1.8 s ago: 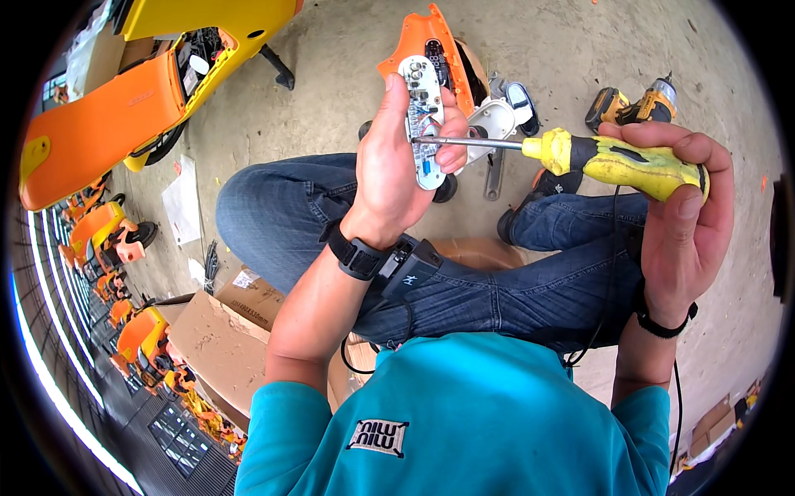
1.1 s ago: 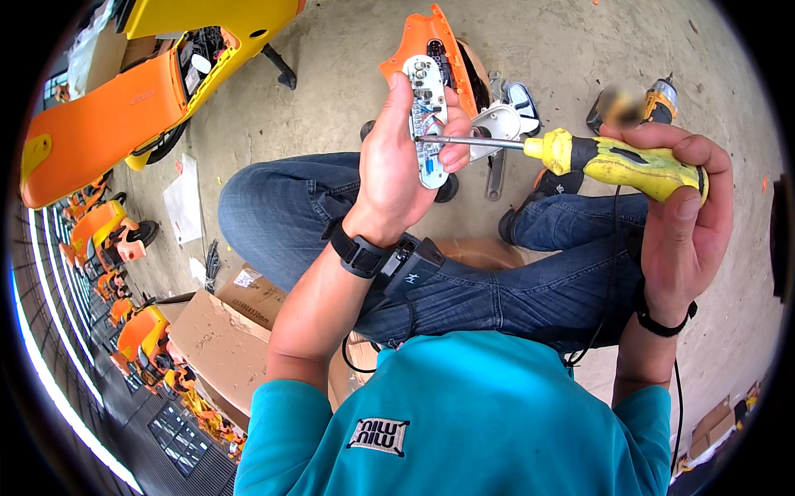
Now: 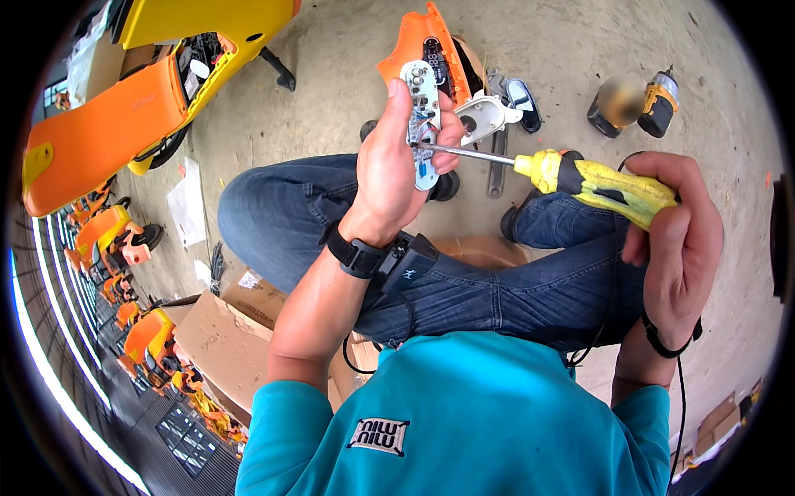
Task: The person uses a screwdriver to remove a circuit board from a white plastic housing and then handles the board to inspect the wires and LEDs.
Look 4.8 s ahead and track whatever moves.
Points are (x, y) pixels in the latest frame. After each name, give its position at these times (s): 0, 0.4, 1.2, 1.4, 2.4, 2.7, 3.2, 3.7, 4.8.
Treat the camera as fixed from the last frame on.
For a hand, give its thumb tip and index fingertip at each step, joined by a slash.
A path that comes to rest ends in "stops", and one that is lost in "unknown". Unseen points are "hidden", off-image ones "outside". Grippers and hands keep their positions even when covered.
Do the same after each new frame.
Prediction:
yellow and black screwdriver: (565, 172) (568, 170) (566, 170) (571, 167) (573, 164) (569, 158) (573, 157) (575, 156) (445, 162)
white LED circuit board with wires: (424, 124) (424, 125) (425, 125) (425, 125) (424, 124) (421, 123) (426, 125) (429, 127) (423, 104)
right hand: (645, 207)/(638, 175) (631, 217)/(647, 160) (636, 198)/(643, 159) (637, 211)/(655, 158) (630, 198)/(646, 129) (632, 194)/(643, 132) (639, 194)/(652, 133) (639, 187)/(655, 133) (436, 150)/(438, 138)

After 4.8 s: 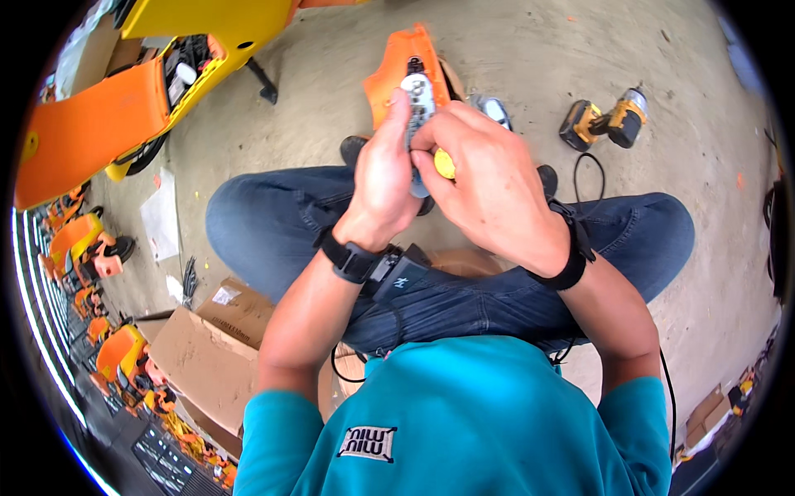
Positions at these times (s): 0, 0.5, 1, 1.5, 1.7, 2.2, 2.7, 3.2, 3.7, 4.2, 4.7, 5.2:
yellow and black screwdriver: (445, 164) (541, 145) (520, 135) (510, 156) stops
white LED circuit board with wires: (419, 114) (408, 127) (404, 127) (416, 126) (426, 126) (441, 115) (442, 110) (445, 110) (497, 78) (500, 81) (465, 78) (465, 91)
white oval plastic grid housing: hidden (395, 129) (392, 129) (402, 128) (410, 129) (414, 129) (413, 131) (413, 129) (376, 113) (415, 106) (406, 128) (410, 116)
white plastic back cover with cable grommet: hidden (470, 125) (458, 112) (460, 112) (458, 113) hidden hidden hidden (462, 112) (468, 111) (498, 163) (465, 159)
left hand: (391, 95)/(442, 94) (380, 91)/(438, 111) (375, 97)/(431, 113) (377, 95)/(435, 110) (384, 92)/(440, 108) (383, 86)/(439, 78) (378, 84)/(440, 77) (378, 85)/(450, 79) (325, 75)/(413, 81) (465, 118)/(467, 87) (455, 126)/(447, 100) (466, 130)/(455, 121)
right hand: (433, 155)/(436, 144) (534, 109)/(536, 116) (531, 111)/(531, 115) (526, 128)/(535, 131) (530, 111)/(541, 109) (491, 137)/(493, 135) (479, 152)/(472, 143) (479, 153)/(475, 145) (532, 131)/(522, 120) (542, 137)/(532, 122) (530, 130)/(508, 114) (492, 178)/(494, 81)

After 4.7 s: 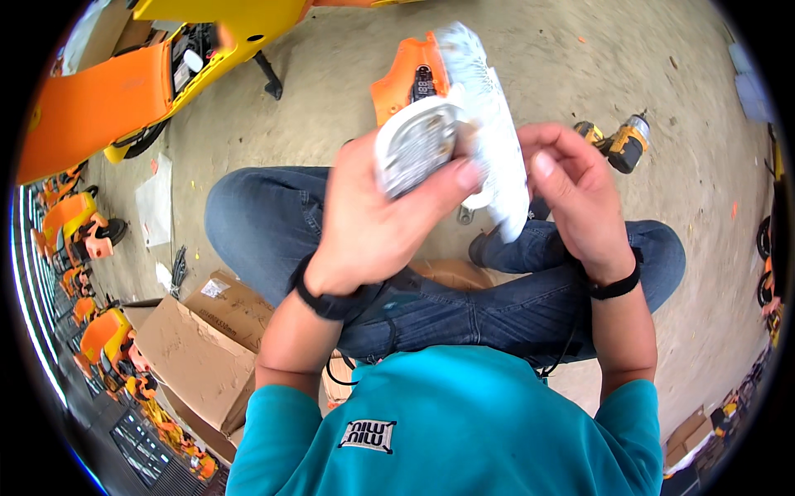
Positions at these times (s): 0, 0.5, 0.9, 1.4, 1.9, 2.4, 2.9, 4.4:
white LED circuit board with wires: (478, 99) (479, 114) (514, 104) (525, 92) (636, 121) (749, 236) (733, 395) (625, 171)
white oval plastic grid housing: (417, 146) (422, 134) (443, 140) (458, 130) (330, 230) (330, 122) (380, 89) (497, 114)
white plastic back cover with cable grommet: (503, 186) (472, 181) (515, 195) (513, 274) (576, 202) (647, 183) (617, 269) (563, 119)
left hand: (467, 150)/(460, 121) (476, 153)/(465, 142) (497, 168)/(502, 164) (502, 149)/(507, 144) (206, 243)/(450, 126) (258, 64)/(383, 36) (363, 40)/(419, 69) (541, 176)/(546, 132)
right hand: (538, 158)/(517, 139) (496, 203)/(508, 105) (530, 176)/(505, 137) (517, 183)/(505, 172) (635, 146)/(613, 122) (756, 263)/(750, 177) (723, 412)/(725, 412) (610, 171)/(618, 154)

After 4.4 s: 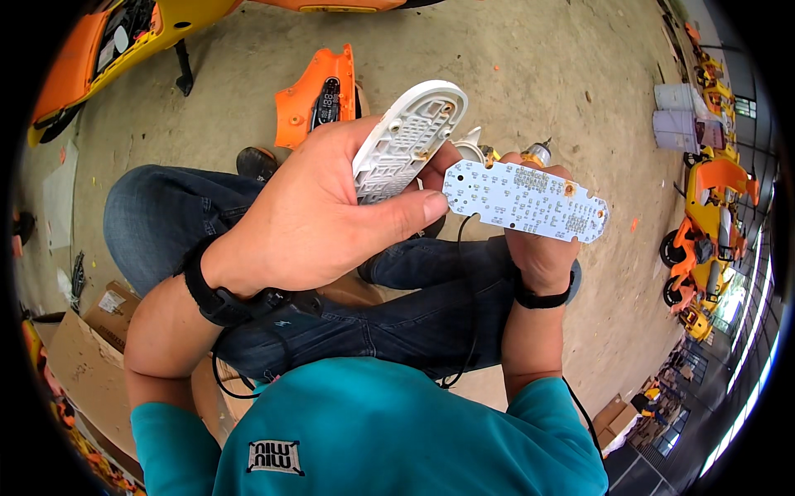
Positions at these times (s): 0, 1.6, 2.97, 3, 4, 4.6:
white LED circuit board with wires: (525, 201) (547, 222) stops
white oval plastic grid housing: (405, 143) (467, 299) (464, 302) (465, 301) (466, 298) (459, 294)
white plastic back cover with cable grommet: (468, 149) (479, 185) (474, 179) (471, 178) (474, 180) (480, 185)
left hand: (442, 207)/(451, 164) (429, 275)/(502, 226) (441, 256)/(507, 230) (442, 255)/(508, 229) (421, 282)/(498, 232) (430, 272)/(498, 229)
right hand: (510, 201)/(520, 185) (520, 227)/(522, 204) (528, 217)/(519, 212) (522, 219)/(519, 210) (512, 229)/(523, 208) (543, 213)/(519, 215)

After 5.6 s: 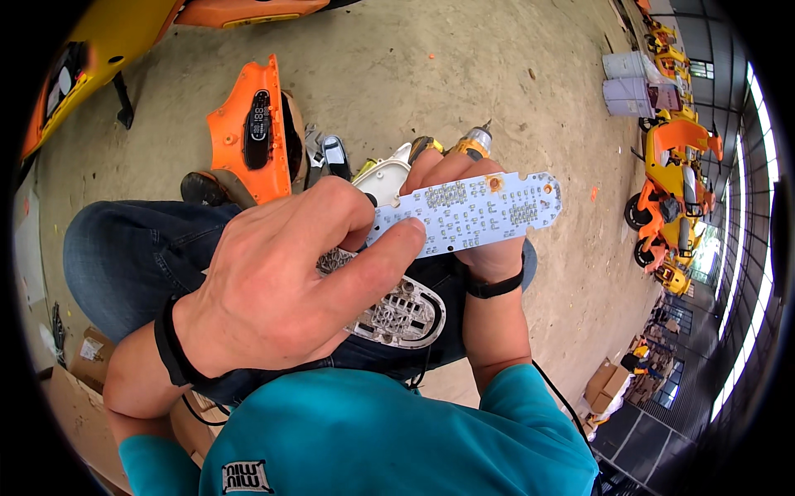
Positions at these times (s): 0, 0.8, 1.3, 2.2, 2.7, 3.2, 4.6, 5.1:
white LED circuit board with wires: (465, 213) (439, 175) (360, 154) (353, 156) (344, 159) (316, 139) (385, 101) (377, 108)
white oval plastic grid housing: (385, 305) (364, 258) (300, 173) (300, 172) (299, 177) (282, 162) (249, 129) (251, 128)
white plastic back cover with cable grommet: (383, 182) (385, 220) (386, 243) (403, 238) (412, 235) (398, 234) (422, 202) (408, 250)
left hand: (346, 282)/(401, 229) (351, 253)/(383, 178) (337, 203)/(331, 157) (321, 203)/(327, 161) (334, 212)/(333, 160) (334, 202)/(331, 137) (179, 68)/(311, 77) (201, 77)/(307, 75)
right hand: (436, 221)/(437, 198) (450, 190)/(437, 158) (384, 174)/(364, 181) (389, 208)/(390, 182) (364, 238)/(394, 178) (351, 250)/(390, 173) (387, 219)/(404, 170) (382, 216)/(391, 176)

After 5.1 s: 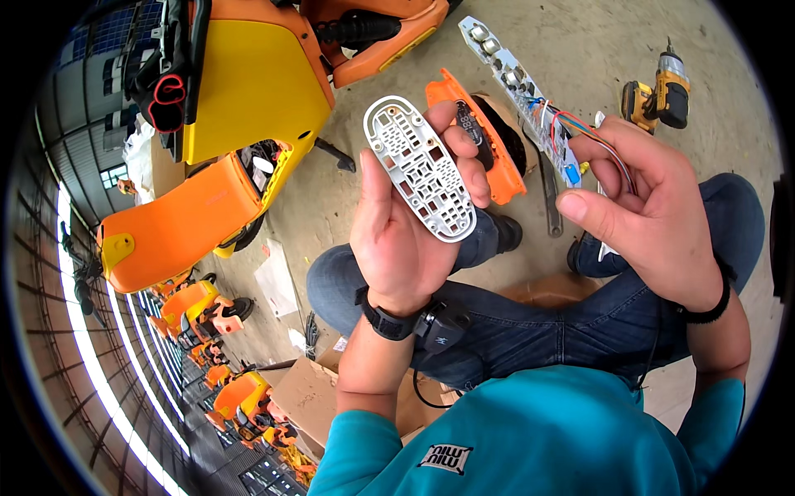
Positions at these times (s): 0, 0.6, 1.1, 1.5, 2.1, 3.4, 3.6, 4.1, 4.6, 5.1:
white LED circuit board with wires: (524, 99) (524, 110) (524, 124) (546, 136) stops
white oval plastic grid housing: (420, 169) (420, 166) (427, 166) (449, 160) (440, 167) (447, 170) stops
white plastic back cover with cable grommet: (606, 242) (596, 255) (585, 269) (545, 274) stops
left hand: (356, 152)/(441, 104) (362, 152)/(441, 104) (413, 164)/(450, 118) (496, 202)/(505, 135) (497, 193)/(502, 136) unknown
right hand: (570, 211)/(576, 161) (566, 218)/(571, 170) (586, 230)/(536, 218) (629, 209)/(536, 237) (617, 202)/(529, 228) stops

